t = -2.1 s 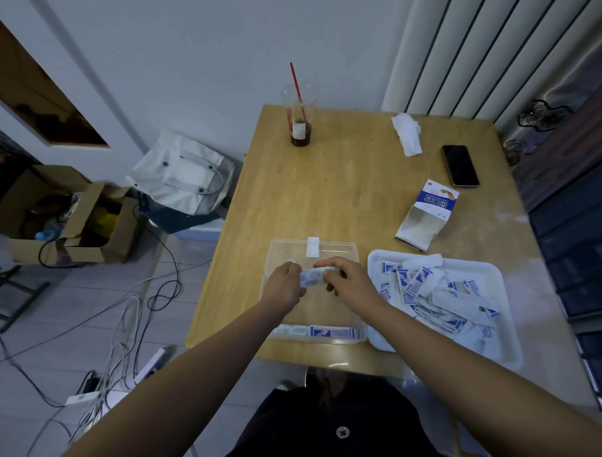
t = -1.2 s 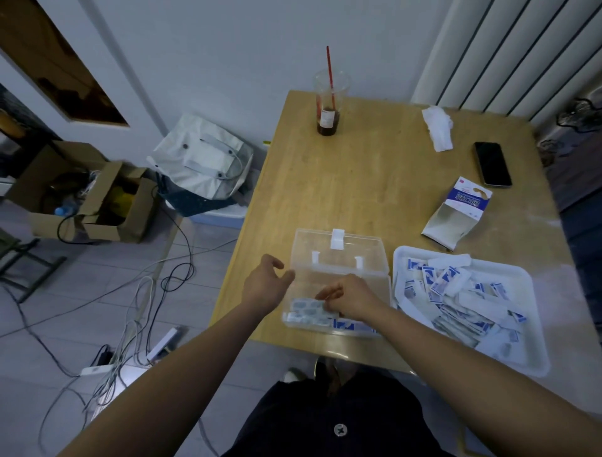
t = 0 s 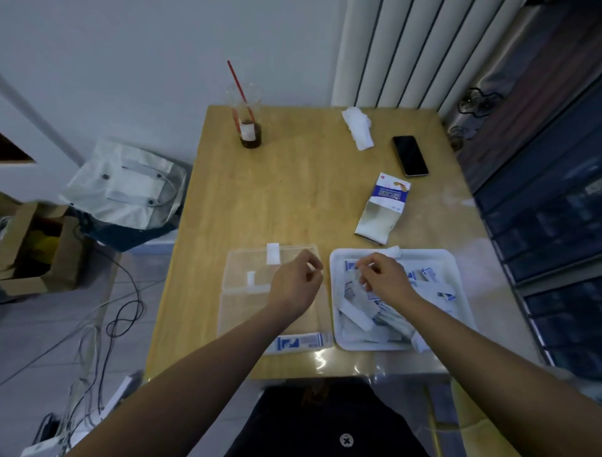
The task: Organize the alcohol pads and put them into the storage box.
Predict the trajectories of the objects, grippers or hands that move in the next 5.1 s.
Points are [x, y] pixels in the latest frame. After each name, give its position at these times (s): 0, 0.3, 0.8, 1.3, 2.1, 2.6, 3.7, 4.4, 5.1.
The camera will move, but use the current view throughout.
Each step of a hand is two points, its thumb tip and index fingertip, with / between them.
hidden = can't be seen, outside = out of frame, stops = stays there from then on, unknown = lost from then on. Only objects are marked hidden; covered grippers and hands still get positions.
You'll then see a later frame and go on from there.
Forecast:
stack of blue-and-white alcohol pads: hidden hidden hidden [392, 289] [362, 282] [379, 292] [385, 286] [384, 292] [385, 286]
left hand: [316, 268]/[319, 267] [360, 272]/[365, 274] [378, 308]/[379, 318] [395, 281]/[399, 292] [363, 291]/[363, 289] [379, 294]/[375, 290] [379, 282]/[382, 279] [380, 292]/[383, 287] [377, 287]/[381, 282]
right hand: [362, 266]/[358, 268] [397, 283]/[383, 272] [402, 315]/[401, 291] [398, 299]/[405, 290] [396, 292]/[407, 297] [384, 282]/[389, 287] [400, 272]/[411, 277] [395, 248]/[402, 256] [396, 277]/[394, 278]

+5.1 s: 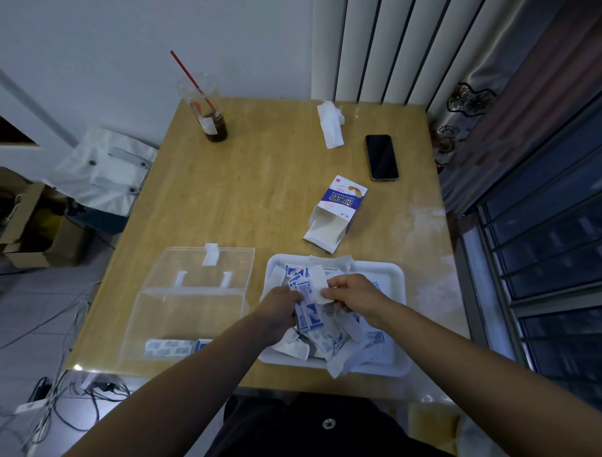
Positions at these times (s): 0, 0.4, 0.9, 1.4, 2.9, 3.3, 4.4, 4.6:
left hand: [300, 300]/[309, 294] [302, 299]/[307, 293] [296, 301]/[307, 295] [297, 295]/[305, 292] [309, 298]/[308, 294] [299, 298]/[301, 295] [293, 290]/[294, 295] [296, 294]/[296, 293]
right hand: [322, 291]/[321, 292] [317, 299]/[319, 297] [311, 303]/[318, 304] [313, 299]/[318, 293] [322, 300]/[324, 297] [330, 294]/[338, 292] [326, 286]/[332, 286] [318, 286]/[324, 289]

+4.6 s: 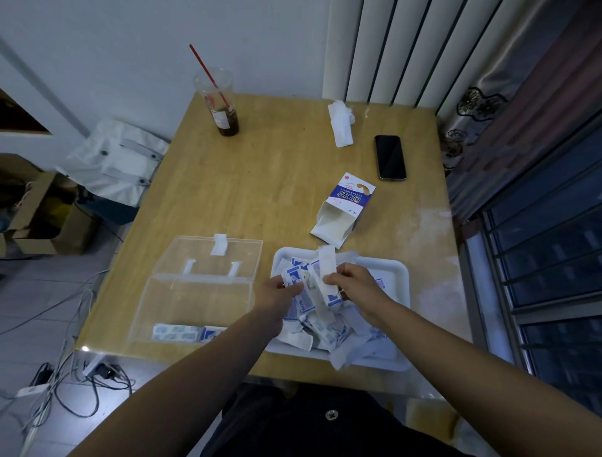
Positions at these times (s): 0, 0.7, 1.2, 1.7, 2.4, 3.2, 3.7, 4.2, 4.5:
left hand: [302, 285]/[302, 285] [301, 285]/[303, 284] [302, 285]/[305, 287] [307, 276]/[305, 283] [308, 280]/[309, 281] [295, 277]/[311, 279] [307, 294]/[315, 283] stops
right hand: [324, 278]/[330, 281] [326, 278]/[330, 279] [329, 278]/[336, 278] [320, 283]/[318, 281] [319, 276]/[321, 277] [327, 275]/[329, 273] [325, 273]/[326, 273] [317, 287]/[318, 281] [316, 290]/[323, 280]

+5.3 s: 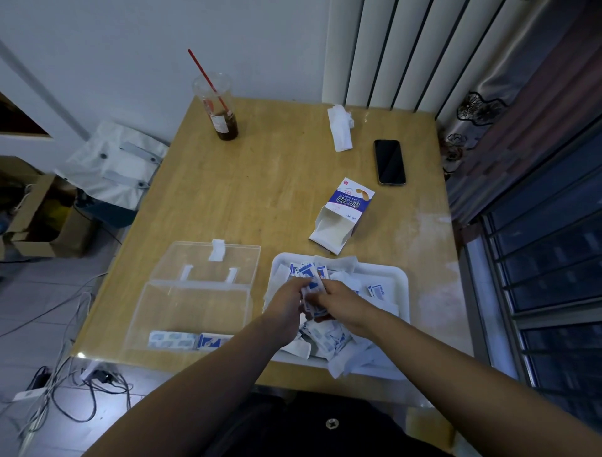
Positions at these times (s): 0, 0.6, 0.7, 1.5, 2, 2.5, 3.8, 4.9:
stack of blue-and-white alcohol pads: [312, 296] [317, 296] [318, 295] [293, 296] [222, 305] [207, 336] [211, 341] [211, 341]
left hand: [310, 282]/[320, 282] [303, 278]/[317, 279] [304, 282]/[316, 280] [285, 285]/[282, 300] [213, 293]/[219, 305] [186, 314]/[199, 307] [228, 281]/[236, 287] [303, 274]/[311, 273]
right hand: [307, 293]/[298, 294] [316, 303]/[307, 301] [319, 303]/[312, 303] [291, 301]/[295, 305] [232, 302]/[229, 306] [224, 322]/[216, 320] [295, 271]/[297, 274] [328, 276]/[328, 274]

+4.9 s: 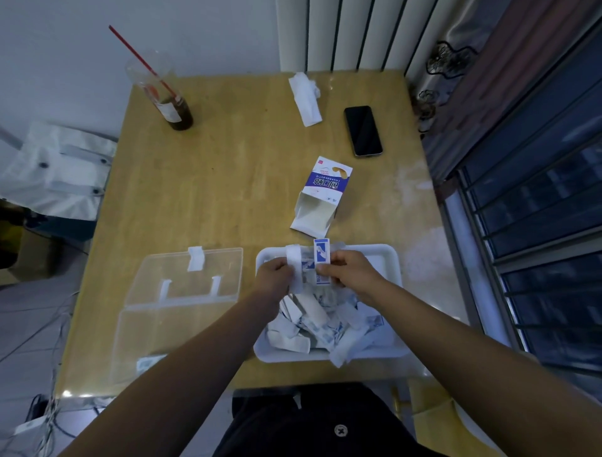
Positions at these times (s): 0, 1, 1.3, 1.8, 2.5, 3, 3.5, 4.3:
bunch of blue-and-white alcohol pads: [295, 268] [290, 275] [310, 278] [278, 291] [280, 292] [277, 288] [281, 273] [297, 291]
left hand: [291, 269]/[299, 266] [287, 277]/[283, 263] [315, 274]/[312, 288] [280, 291]/[280, 299] [278, 291]/[283, 297] [275, 283]/[281, 293] [279, 272]/[288, 277] [303, 284]/[294, 299]
right hand: [316, 267]/[317, 264] [348, 279]/[352, 284] [315, 285]/[318, 285] [313, 268]/[310, 258] [311, 282]/[312, 276] [318, 249]/[318, 250] [321, 238]/[318, 241] [312, 281]/[309, 278]

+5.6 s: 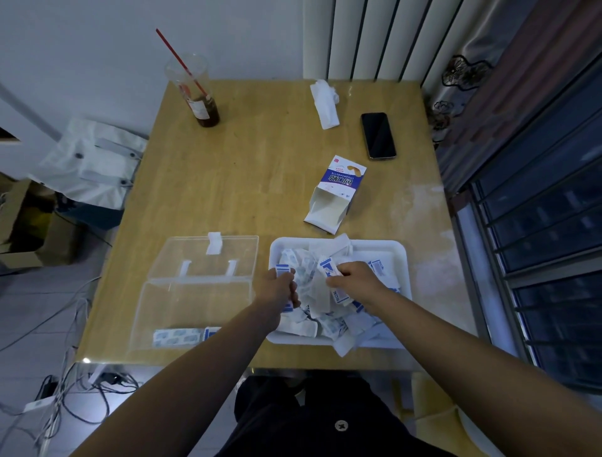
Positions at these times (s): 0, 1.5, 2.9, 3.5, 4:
bunch of blue-and-white alcohol pads: [285, 283] [304, 276] [291, 272] [300, 272] [304, 270]
left hand: [290, 276]/[293, 275] [312, 260]/[320, 269] [303, 267]/[299, 275] [315, 264]/[310, 272] [314, 265]/[318, 264]
right hand: [328, 280]/[328, 280] [319, 269]/[325, 273] [334, 289]/[328, 278] [336, 274]/[342, 276] [328, 282]/[333, 281]

